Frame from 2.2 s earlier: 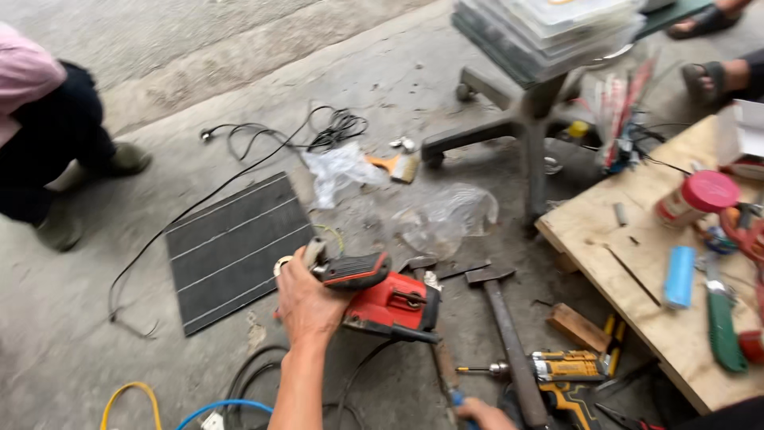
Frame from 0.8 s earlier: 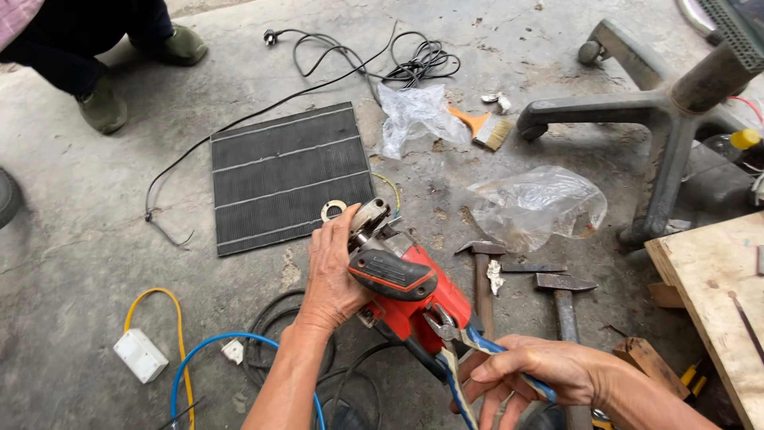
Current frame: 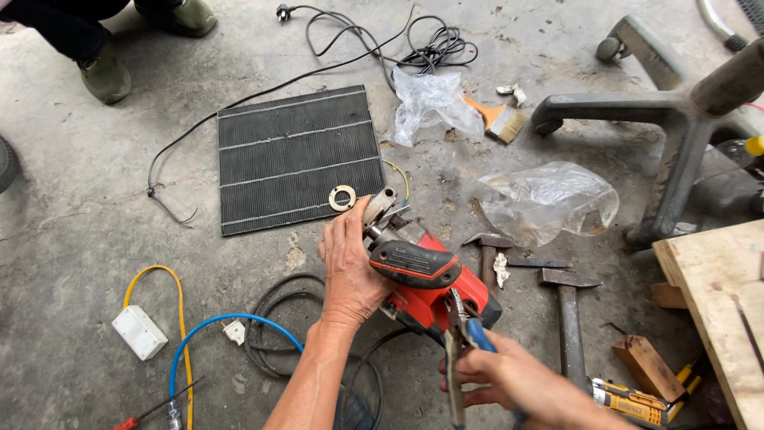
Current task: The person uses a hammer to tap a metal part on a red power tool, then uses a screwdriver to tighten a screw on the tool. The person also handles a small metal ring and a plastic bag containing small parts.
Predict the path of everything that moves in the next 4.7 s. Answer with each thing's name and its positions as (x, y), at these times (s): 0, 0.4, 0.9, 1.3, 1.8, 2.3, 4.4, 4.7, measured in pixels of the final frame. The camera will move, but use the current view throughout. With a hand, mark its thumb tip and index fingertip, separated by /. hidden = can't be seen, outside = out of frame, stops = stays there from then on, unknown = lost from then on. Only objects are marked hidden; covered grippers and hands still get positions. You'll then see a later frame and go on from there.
red plunge router: (427, 281) (429, 278) (427, 274) (432, 269) (425, 264) (427, 268) hidden (449, 250)
blue-handled pliers: (461, 337) (438, 414) outside hidden hidden hidden hidden hidden
left hand: (397, 258)/(369, 204) (404, 255)/(363, 203) (409, 254)/(364, 204) stops
right hand: (465, 373)/(460, 358) (473, 359)/(468, 325) (456, 320)/(457, 275) (484, 308)/(485, 253) (485, 323)/(456, 264) (483, 318)/(463, 263) (676, 350)/(671, 268) outside

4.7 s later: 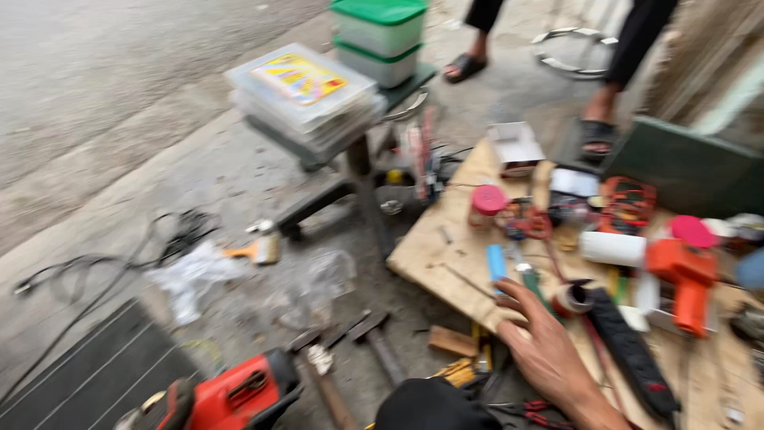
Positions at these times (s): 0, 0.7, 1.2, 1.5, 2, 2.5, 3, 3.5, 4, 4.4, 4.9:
red plunge router: (229, 398) (211, 406) (204, 412) (205, 408) (202, 411) (199, 414) (203, 411) (197, 425) (197, 421) (203, 418) (211, 407)
large hammer with dark handle: (380, 346) (379, 344) (307, 345) (284, 348) (269, 358) (317, 355) (261, 395) stops
left hand: (187, 415)/(190, 398) (182, 413)/outside (174, 424)/(149, 414) (176, 423)/(146, 416) (173, 423)/(143, 419) (166, 429)/(137, 423) (174, 424)/(143, 421) (185, 421)/outside (180, 424)/outside (183, 410)/outside (187, 409)/outside
right hand: (506, 328)/(494, 291) (389, 380)/(402, 367) (321, 370)/(326, 353) (303, 375)/(302, 356) (295, 387)/(308, 342) (343, 373)/(354, 339) (250, 396)/(240, 378) (223, 401)/(226, 391) (239, 400)/(237, 393) (246, 399)/(247, 389) (281, 338)/(273, 314)

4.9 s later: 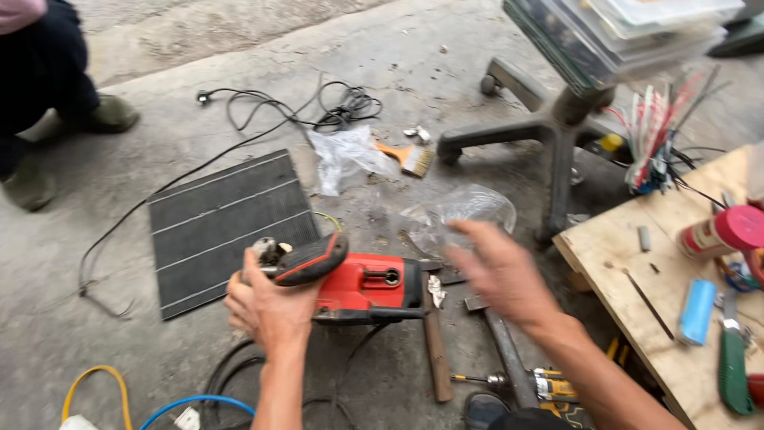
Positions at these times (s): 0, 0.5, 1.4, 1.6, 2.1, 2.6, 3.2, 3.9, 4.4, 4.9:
large hammer with dark handle: (504, 344) (491, 320) (459, 292) (438, 294) (407, 323) (434, 306) (451, 369) stops
left hand: (330, 275)/(249, 256) (323, 276)/(246, 254) (322, 275)/(260, 258) (325, 276)/(264, 262) (323, 273)/(263, 267) (323, 274)/(263, 269) (329, 279)/(270, 268) (323, 276)/(271, 271) stops
right hand: (449, 259)/(447, 230) (491, 343)/(499, 335) (448, 315)/(456, 309) (425, 319)/(436, 315) (400, 341)/(407, 343) (431, 329)/(432, 322) (374, 286)/(378, 283) (374, 293)/(375, 288) (393, 285)/(366, 233) (406, 292)/(371, 239)

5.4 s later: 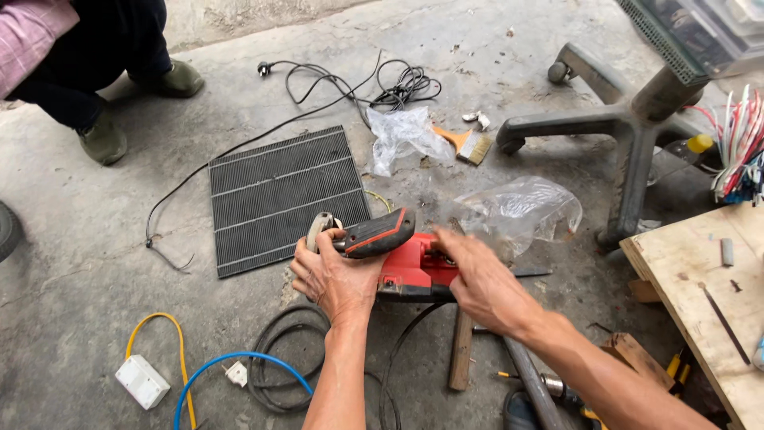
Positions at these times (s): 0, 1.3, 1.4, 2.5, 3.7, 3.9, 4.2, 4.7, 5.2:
red plunge router: (400, 265) (412, 270) (411, 267) (401, 265) hidden hidden (378, 266) (400, 254) (410, 254)
large hammer with dark handle: (525, 368) (518, 336) (535, 325) (481, 275) (566, 330) stops
clear plastic bag with small parts: (522, 211) (522, 211) (522, 211) (522, 211) (522, 211) (522, 211) (522, 211) (526, 213) (550, 255)
left hand: (390, 254)/(340, 244) (385, 257)/(385, 224) (387, 254)/(384, 226) (382, 247)/(372, 225) unknown
right hand: (458, 283)/(430, 234) (519, 370)/(523, 350) (521, 351)/(536, 337) (470, 292)/(480, 306) (701, 304)/(710, 274) (645, 268)/(651, 238) (549, 242)/(556, 200) (576, 217)/(558, 194) (613, 254)/(597, 247)

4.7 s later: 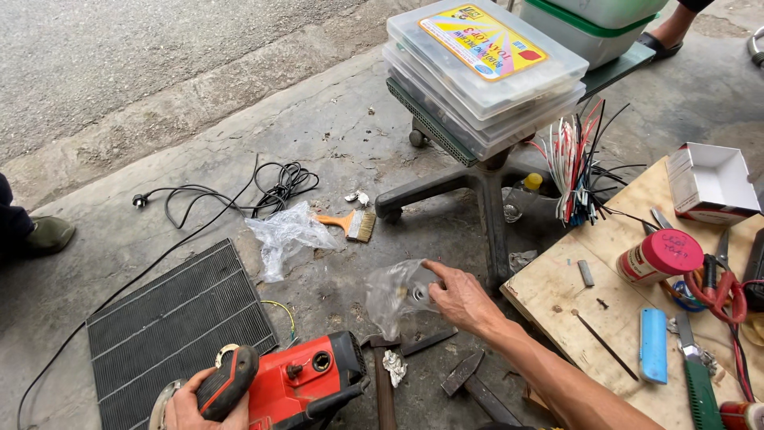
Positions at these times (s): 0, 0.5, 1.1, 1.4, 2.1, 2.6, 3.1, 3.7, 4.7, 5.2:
red plunge router: (286, 380) (286, 386) (285, 390) (288, 391) (286, 386) (286, 389) (288, 393) (295, 403) outside outside
clear plastic bag with small parts: (400, 294) (429, 332) (423, 296) (421, 311) (428, 322) (430, 330) (434, 336) stops
small carbon brush with spring: hidden hidden hidden hidden hidden (430, 324) (460, 349) (495, 322) outside outside
left hand: (252, 379)/(215, 381) (252, 374)/(217, 383) (256, 378)/(217, 382) (257, 375)/(221, 384) (255, 372)/(219, 383) (253, 378)/(216, 383) (257, 385)/(219, 387) (264, 399)/(229, 390) outside outside
right hand: (435, 291)/(422, 267) (477, 318)/(464, 313) (383, 303)/(391, 285) (423, 311)/(419, 327) (428, 335)/(421, 337) (427, 334)/(432, 347) (464, 363)/(464, 340) (507, 333)/(496, 306) outside/(434, 417) outside

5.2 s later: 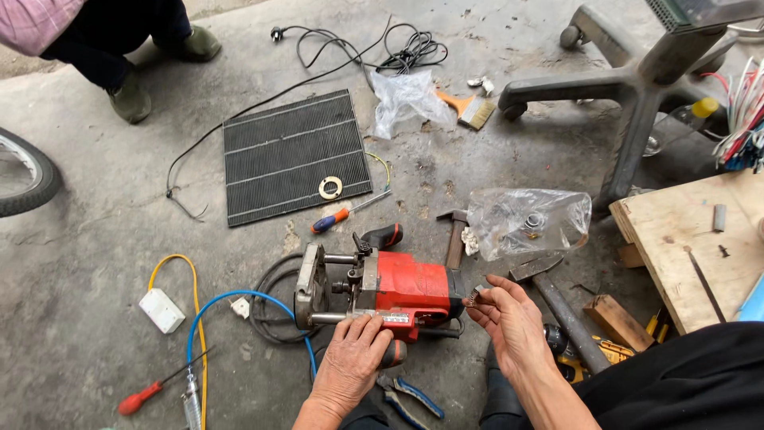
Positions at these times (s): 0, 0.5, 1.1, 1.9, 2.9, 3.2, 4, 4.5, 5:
red plunge router: (388, 290) (389, 296) (389, 297) (391, 295) (395, 285) (402, 280) (381, 234) stops
left hand: (374, 358)/(388, 341) (428, 360)/(402, 337) (340, 351)/(333, 358) (345, 347)/(359, 346) (359, 322)/(372, 328) (385, 282)/(392, 294) (325, 200)/(321, 224) (328, 192)/(327, 200) (333, 191)/(337, 181)
right hand: (485, 299)/(488, 283) (490, 306)/(493, 287) (432, 350)/(421, 325) (448, 334)/(455, 358) (436, 310)/(438, 314) (455, 294)/(442, 290) (478, 219)/(464, 221) (509, 241)/(497, 252) (499, 250)/(480, 259)

